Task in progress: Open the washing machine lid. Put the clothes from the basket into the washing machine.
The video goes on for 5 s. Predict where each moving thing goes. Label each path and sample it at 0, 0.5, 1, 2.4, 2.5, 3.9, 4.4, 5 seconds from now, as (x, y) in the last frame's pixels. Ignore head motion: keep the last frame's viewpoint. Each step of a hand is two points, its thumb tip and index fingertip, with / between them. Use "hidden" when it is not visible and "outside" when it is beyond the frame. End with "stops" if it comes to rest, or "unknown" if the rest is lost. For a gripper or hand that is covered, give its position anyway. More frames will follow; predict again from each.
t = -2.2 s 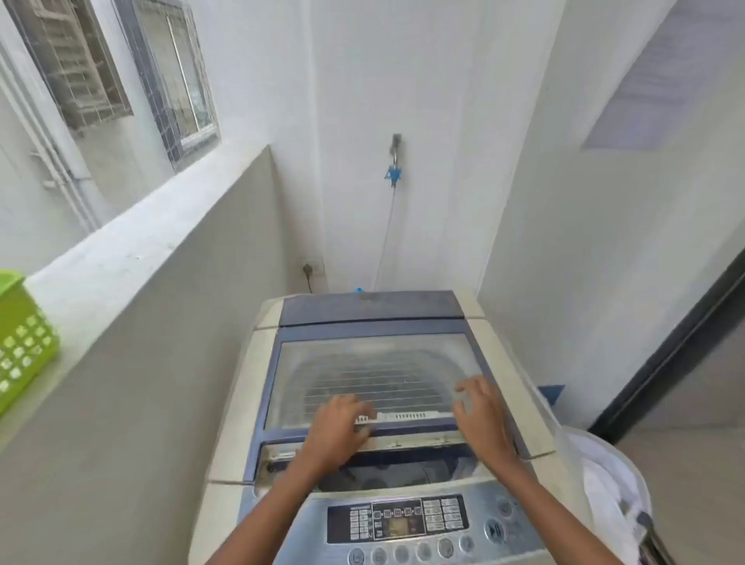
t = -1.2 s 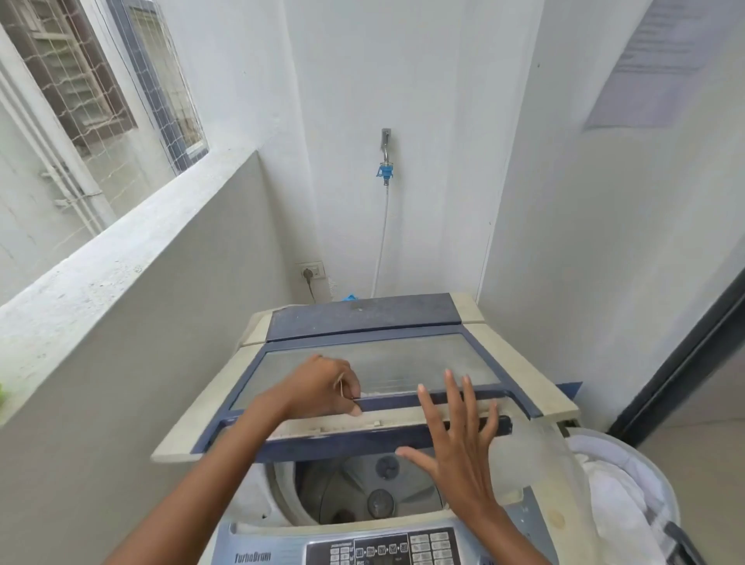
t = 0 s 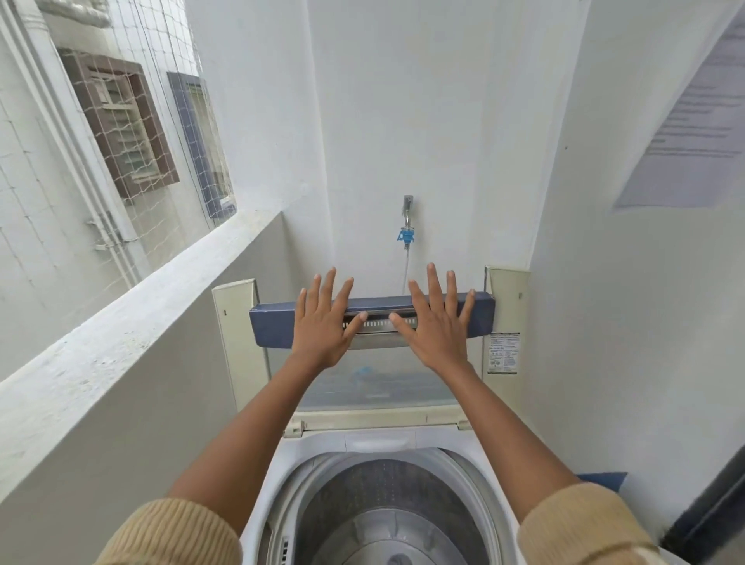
white shirt: outside outside outside outside outside (556, 493) (446, 532) (409, 519)
white shirt: hidden hidden hidden outside outside (572, 393) hidden hidden
left hand: (365, 313)/(348, 276) (357, 324)/(353, 297) (353, 360)/(346, 317) outside outside (535, 480)/(478, 449) (367, 482)/(369, 461) (291, 437)/(280, 447)
right hand: (391, 313)/(412, 278) (398, 339)/(415, 281) (470, 483)/(494, 418) outside outside (603, 495)/(564, 412) (488, 433)/(476, 449) (515, 405)/(516, 413)

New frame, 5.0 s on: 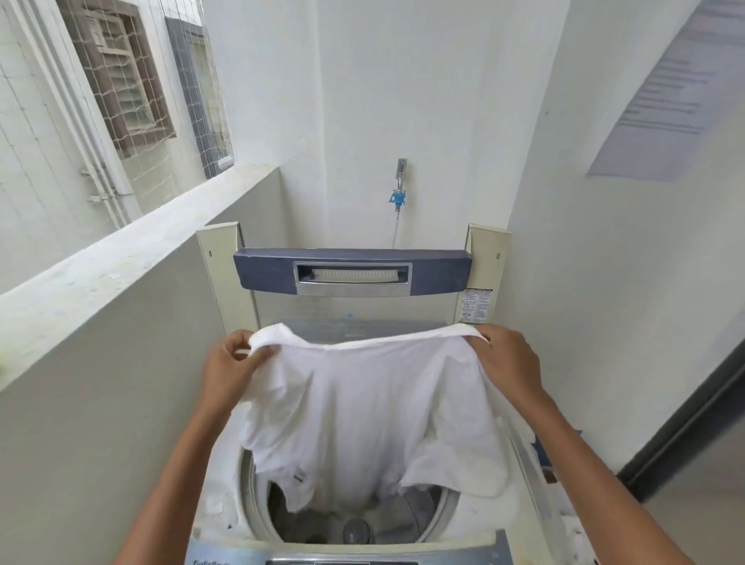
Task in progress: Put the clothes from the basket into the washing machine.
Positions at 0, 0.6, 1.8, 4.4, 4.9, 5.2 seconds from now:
white shirt: (370, 414) (354, 485) stops
white shirt: hidden hidden hidden (350, 420) (336, 448) (327, 464)
left hand: (274, 345)/(265, 352) (307, 400)/(301, 382) (581, 546)/(580, 557) unknown
right hand: (469, 331)/(470, 341) (447, 423)/(443, 406) (618, 552)/(618, 548) (431, 369)/(430, 374) (409, 389)/(394, 380) (394, 405)/(386, 412)

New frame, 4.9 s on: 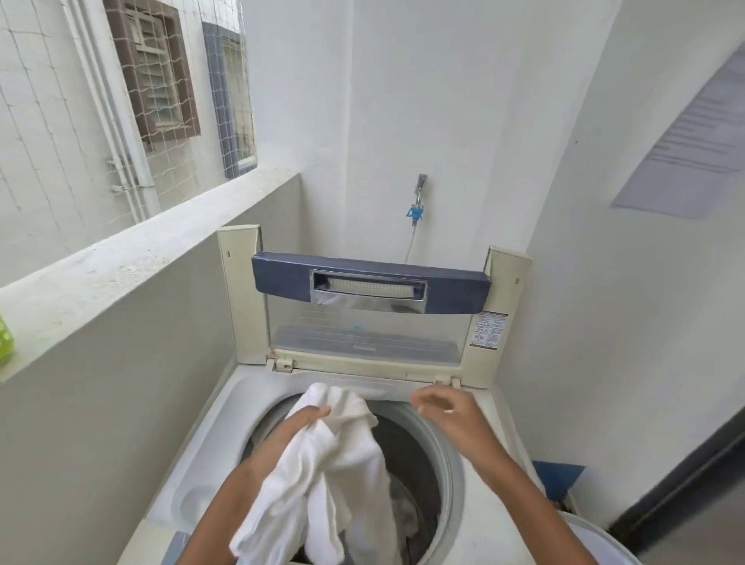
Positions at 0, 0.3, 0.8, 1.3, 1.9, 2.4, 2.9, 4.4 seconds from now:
white shirt: (335, 461) (325, 478) (392, 477) (387, 449) (355, 418) (365, 506) stops
right hand: (419, 410)/(405, 399) (402, 425)/(394, 432) (433, 370)/(433, 378) (433, 347)/(422, 342) (433, 339)/(423, 327) (414, 462)/(409, 445) (614, 470)/(602, 463) outside

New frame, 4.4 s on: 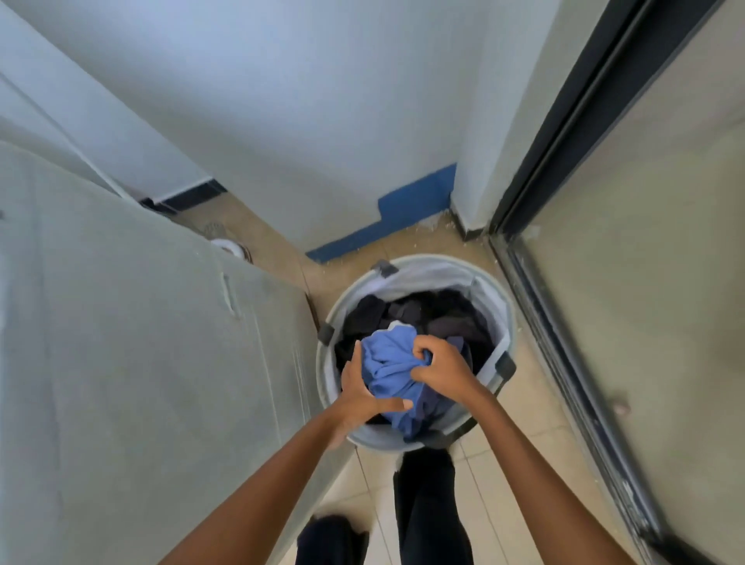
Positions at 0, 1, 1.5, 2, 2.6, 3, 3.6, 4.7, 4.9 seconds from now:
bundle of blue and grey clothes: (398, 370) hidden hidden hidden hidden hidden hidden outside outside
right hand: (417, 375)/(428, 360) outside outside unknown

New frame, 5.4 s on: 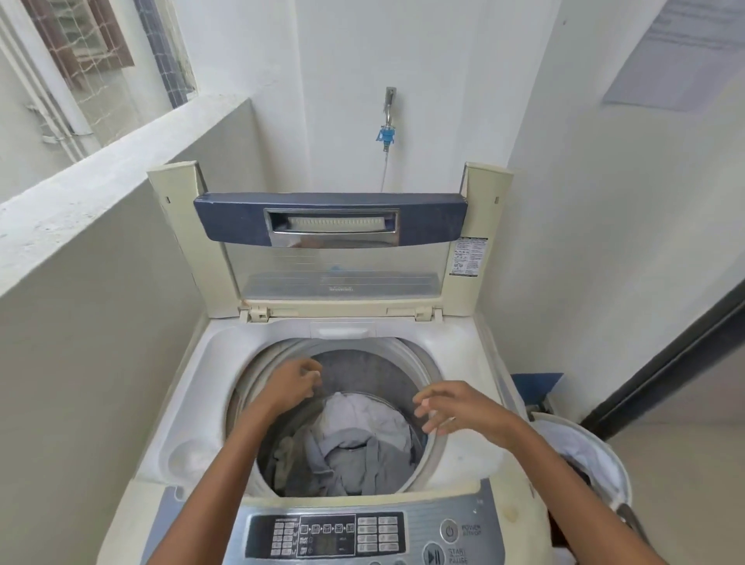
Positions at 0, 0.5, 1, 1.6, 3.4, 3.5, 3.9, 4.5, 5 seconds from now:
dark grey drawstring pants and bunched dark clothes: hidden (522, 483) (522, 483) (511, 487) hidden (477, 264) (324, 312) (297, 387) (278, 401)
left hand: (314, 373)/(320, 372) (566, 372)/(569, 376) (563, 453)/(561, 458) (515, 479)/(506, 466) unknown
right hand: (423, 404)/(414, 404) (642, 411)/(629, 409) (587, 518)/(583, 516) (546, 497)/(544, 502) unknown

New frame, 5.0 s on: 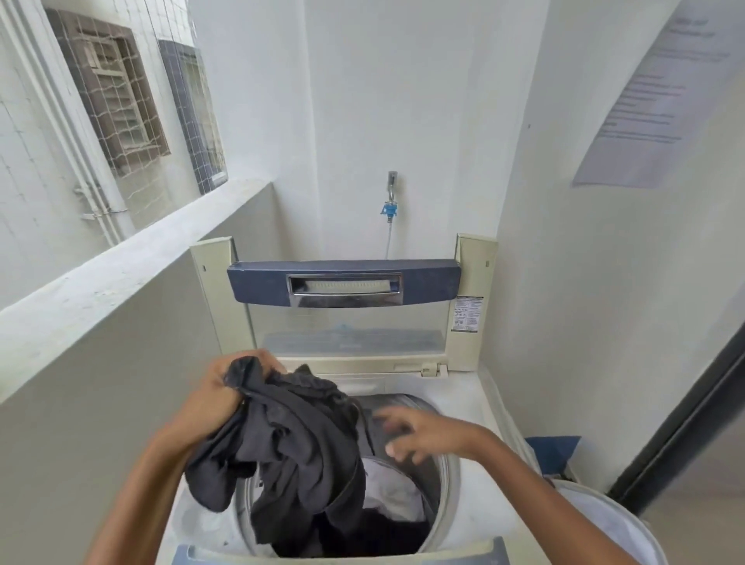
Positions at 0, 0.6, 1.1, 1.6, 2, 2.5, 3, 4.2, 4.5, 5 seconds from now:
dark grey drawstring pants and bunched dark clothes: (291, 454) (349, 448) (360, 401) (325, 344) (359, 497) (359, 497) (359, 497) hidden hidden hidden
dark grey garment: hidden hidden hidden hidden hidden outside outside outside outside (586, 546)
left hand: (269, 378)/(271, 392) (267, 413)/(295, 391) (249, 323)/(255, 303) (232, 294)/(215, 228) (304, 420)/(313, 417) (456, 417)/(463, 419) (626, 490)/(631, 502) (559, 550)/outside (540, 547)/(551, 556) (551, 492)/(567, 501)
right hand: (385, 449)/(372, 411) (422, 365)/(428, 363) (436, 288)/(450, 309) (446, 229)/(440, 222) (422, 447)/(409, 424) (642, 481)/(631, 473) outside outside (582, 557)/(590, 553) (602, 546)/(585, 538)

